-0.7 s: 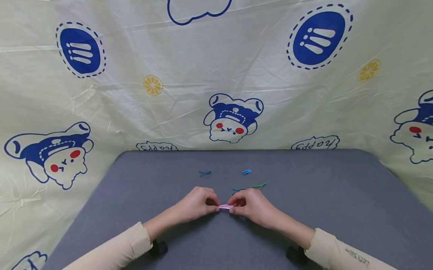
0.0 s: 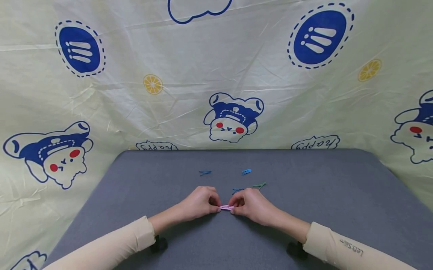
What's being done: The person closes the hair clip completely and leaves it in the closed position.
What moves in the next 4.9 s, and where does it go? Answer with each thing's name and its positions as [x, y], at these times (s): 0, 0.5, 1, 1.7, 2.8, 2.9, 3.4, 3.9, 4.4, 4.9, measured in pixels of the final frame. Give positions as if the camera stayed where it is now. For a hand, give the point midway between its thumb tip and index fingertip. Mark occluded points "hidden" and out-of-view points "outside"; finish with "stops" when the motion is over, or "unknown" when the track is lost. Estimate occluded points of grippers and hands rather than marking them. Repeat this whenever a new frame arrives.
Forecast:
left hand: [229, 208] [228, 207] [229, 207] [227, 202] [239, 190] [240, 189] [249, 184] [254, 183] [256, 184] [257, 187]
right hand: [237, 208] [237, 208] [238, 207] [239, 207] [255, 188] [258, 186] [266, 180] [271, 179] stops

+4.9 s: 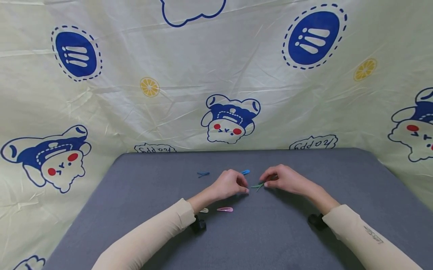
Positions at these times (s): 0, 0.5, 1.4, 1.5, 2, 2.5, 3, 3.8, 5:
green snap hair clip: [258, 186] [257, 187] [255, 184] [255, 184] [249, 183] [243, 184] [239, 189] [240, 203] [236, 215]
left hand: [255, 188] [255, 188] [250, 185] [249, 185] [243, 186] [236, 187] [230, 191] [231, 203] [239, 216]
right hand: [269, 182] [268, 184] [267, 183] [266, 183] [261, 183] [255, 185] [252, 189] [253, 204] [247, 215]

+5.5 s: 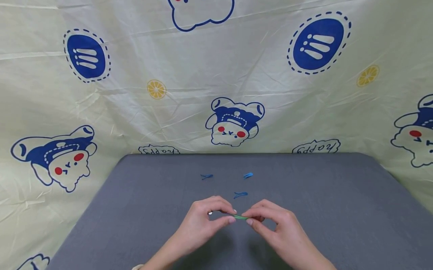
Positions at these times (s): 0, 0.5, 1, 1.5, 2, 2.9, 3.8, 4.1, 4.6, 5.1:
green snap hair clip: [240, 218] [240, 218] [239, 219] [240, 217] [240, 216] [242, 210] [252, 201] stops
left hand: [244, 217] [243, 218] [243, 218] [244, 218] [245, 217] [246, 210] [256, 203] stops
right hand: [251, 218] [250, 218] [250, 216] [251, 215] [251, 215] [255, 208] [264, 200] stops

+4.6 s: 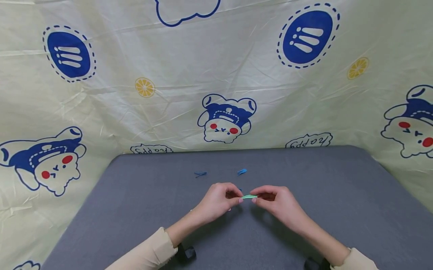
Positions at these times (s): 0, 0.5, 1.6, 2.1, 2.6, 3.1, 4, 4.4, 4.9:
green snap hair clip: [250, 197] [248, 198] [249, 205] stops
left hand: [250, 198] [249, 199] [250, 207] [251, 208] unknown
right hand: [258, 196] [257, 198] [258, 205] [258, 206] [258, 206] [257, 205] [250, 190] [246, 188] [244, 189]

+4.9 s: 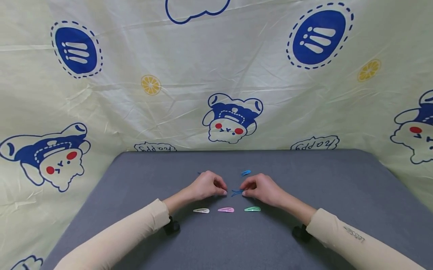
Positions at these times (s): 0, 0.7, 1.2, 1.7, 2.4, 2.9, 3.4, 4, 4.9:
blue snap hair clip: [237, 192] [237, 192] [236, 190] [234, 188] [237, 198] [236, 209] [234, 215] [231, 217] [229, 217]
left hand: [234, 191] [233, 190] [231, 187] [228, 187] [226, 198] [229, 208] [229, 213] [232, 216] [234, 217]
right hand: [249, 190] [249, 190] [248, 189] [247, 188] [249, 197] [249, 209] [248, 213] [245, 215] [242, 217]

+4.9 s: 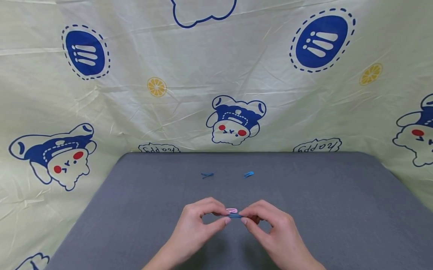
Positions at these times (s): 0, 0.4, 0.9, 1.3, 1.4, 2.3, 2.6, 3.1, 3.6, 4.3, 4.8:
blue snap hair clip: [235, 216] [234, 216] [234, 215] [234, 216] [234, 217] [235, 221] [234, 218] [234, 217] [235, 215] [229, 209] [219, 210]
left hand: [239, 217] [238, 216] [238, 217] [237, 216] [237, 216] [237, 219] [237, 217] [236, 216] [235, 215] [229, 208] [221, 211]
right hand: [247, 216] [247, 217] [248, 214] [247, 215] [248, 216] [247, 219] [248, 217] [248, 213] [246, 214] [239, 210] [229, 211]

